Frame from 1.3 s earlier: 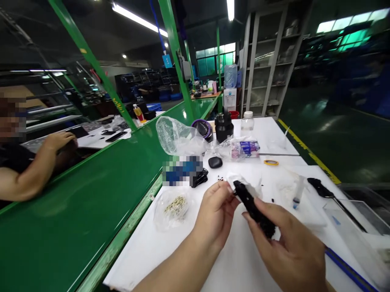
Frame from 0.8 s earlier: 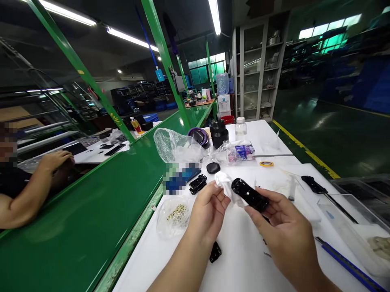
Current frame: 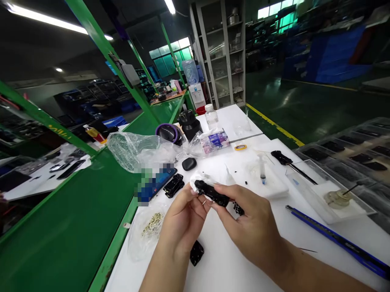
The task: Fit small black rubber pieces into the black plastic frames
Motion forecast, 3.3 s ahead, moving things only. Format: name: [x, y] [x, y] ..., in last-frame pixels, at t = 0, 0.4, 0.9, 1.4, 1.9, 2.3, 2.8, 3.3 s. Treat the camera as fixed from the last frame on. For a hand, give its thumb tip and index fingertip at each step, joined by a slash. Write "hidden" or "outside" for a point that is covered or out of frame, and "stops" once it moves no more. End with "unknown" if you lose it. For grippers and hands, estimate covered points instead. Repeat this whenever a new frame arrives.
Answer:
black plastic frame: [212, 193] [212, 193] [219, 185] [218, 198] [215, 200] [218, 197] [217, 204] [220, 213]
crumpled white tissue: [200, 181] [198, 181] [186, 179] [204, 184] [202, 184] [192, 186] [204, 184] [177, 132]
left hand: [200, 189]/[199, 184] [199, 190]/[195, 186] [186, 184]/[184, 185] [202, 191]/[202, 195] [199, 192]/[197, 194] [189, 188]/[188, 191] [199, 194]/[198, 195] [174, 122]/[170, 126]
right hand: [219, 203]/[214, 190] [219, 203]/[216, 189] [225, 199]/[224, 178] [223, 207]/[216, 186] [220, 209]/[210, 191] [223, 208]/[219, 187] [226, 217]/[214, 199] [230, 232]/[217, 209]

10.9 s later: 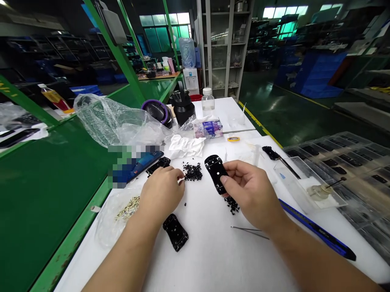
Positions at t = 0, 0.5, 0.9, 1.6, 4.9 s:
black plastic frame: [218, 174] [212, 180] [212, 183] [211, 183] [211, 192]
small black rubber piece: [185, 204] [185, 204] [185, 204] [192, 191] [190, 180]
left hand: [181, 179]/[185, 181] [182, 179]/[185, 184] [185, 200]/[187, 206] [191, 189]/[191, 195] [186, 176]/[187, 177]
right hand: [221, 178]/[216, 171] [217, 183]/[211, 178] [217, 186]/[212, 185] [218, 185]/[209, 182] [216, 197]/[213, 186]

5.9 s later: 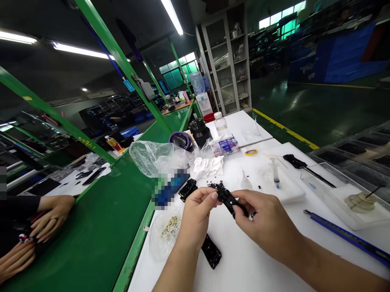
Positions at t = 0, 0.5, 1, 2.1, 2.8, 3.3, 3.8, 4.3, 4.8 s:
black plastic frame: [232, 203] [231, 204] [232, 204] [227, 208] [246, 205] [246, 205] [246, 206] [246, 208] [232, 202]
left hand: [218, 192]/[217, 191] [221, 194]/[216, 193] [221, 198]/[214, 194] [217, 196]/[211, 192] [233, 201]/[226, 197] [238, 203]/[229, 201] [234, 204]/[230, 201] [234, 202]/[228, 201] [218, 191]/[213, 192]
right hand: [239, 207]/[228, 202] [240, 208]/[231, 207] [241, 209]/[231, 209] [231, 216]/[225, 213] [239, 205]/[244, 207] [241, 206]/[246, 208] [241, 208]/[245, 209] [240, 210]/[244, 210] unknown

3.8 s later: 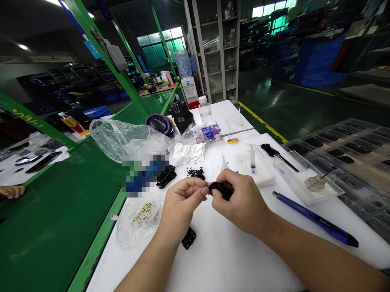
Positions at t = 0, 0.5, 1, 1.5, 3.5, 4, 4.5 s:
black plastic frame: [221, 190] [221, 191] [207, 187] [202, 182] [208, 189] [202, 182] [205, 188]
thin metal applicator rod: [327, 173] [327, 173] [327, 173] [336, 162] hidden [352, 177] hidden
left hand: [209, 188]/[206, 186] [210, 187]/[205, 186] [194, 176]/[189, 177] [190, 176]/[182, 173] [195, 178]/[190, 179] [192, 174]/[184, 171] [193, 177]/[185, 178]

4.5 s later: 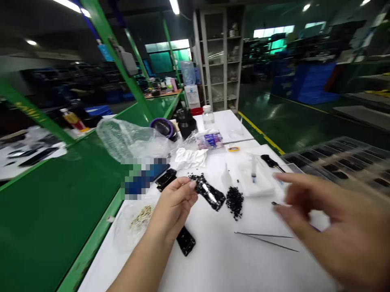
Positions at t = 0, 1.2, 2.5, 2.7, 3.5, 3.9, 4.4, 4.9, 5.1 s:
black plastic frame: [210, 194] [213, 195] [217, 195] [217, 195] [215, 191] [220, 183] [227, 176] [223, 181] [218, 191]
left hand: [199, 182]/[190, 182] [197, 183]/[194, 184] [203, 187]/[204, 193] [204, 187]/[204, 193] [199, 185]/[203, 193] [194, 181]/[197, 187] [226, 195]/[229, 198] [208, 194]/[210, 198] [189, 183]/[183, 189]
right hand: [273, 198]/[274, 173] [217, 214]/[215, 190] [223, 210]/[217, 189] [223, 210]/[217, 188] [222, 208]/[218, 185] [227, 197]/[224, 176] [233, 190]/[228, 170] [230, 194]/[223, 175] [224, 205]/[219, 185]

